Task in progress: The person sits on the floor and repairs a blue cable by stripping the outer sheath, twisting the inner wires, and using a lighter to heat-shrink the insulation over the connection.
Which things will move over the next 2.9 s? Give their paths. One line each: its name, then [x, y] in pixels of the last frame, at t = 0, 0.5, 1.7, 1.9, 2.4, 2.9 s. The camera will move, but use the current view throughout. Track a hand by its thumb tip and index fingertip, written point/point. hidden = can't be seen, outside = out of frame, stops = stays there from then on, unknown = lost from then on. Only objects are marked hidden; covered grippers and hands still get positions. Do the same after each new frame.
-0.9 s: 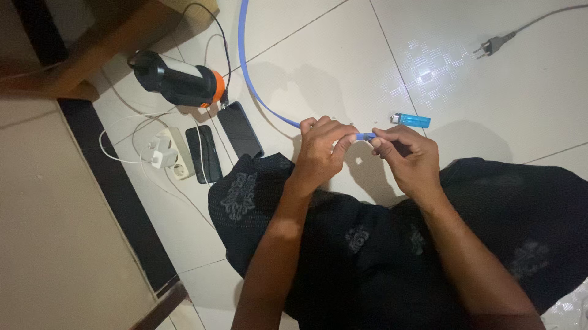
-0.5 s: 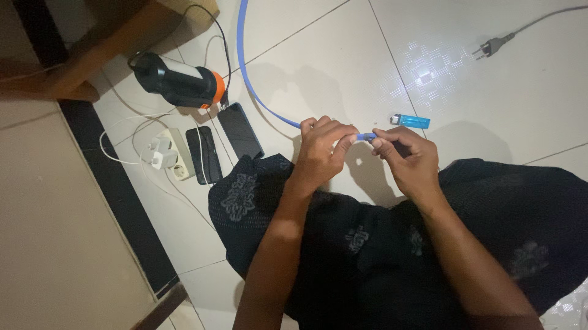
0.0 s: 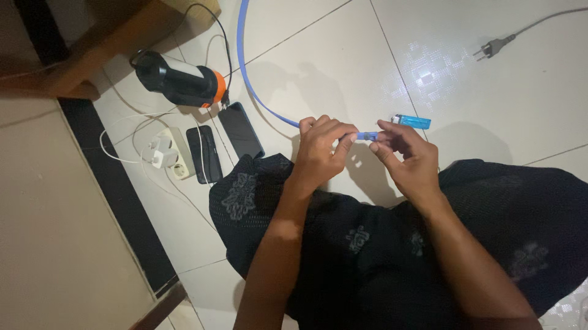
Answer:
left hand: [355, 136]/[356, 133] [353, 136]/[355, 134] [362, 135]/[366, 128] [363, 138]/[365, 133] [367, 141]/[369, 136] [367, 141]/[368, 136]
right hand: [373, 147]/[379, 124] [372, 149]/[378, 126] [392, 139]/[395, 124] [391, 138]/[389, 127] [384, 141]/[386, 133] [385, 140]/[385, 137]

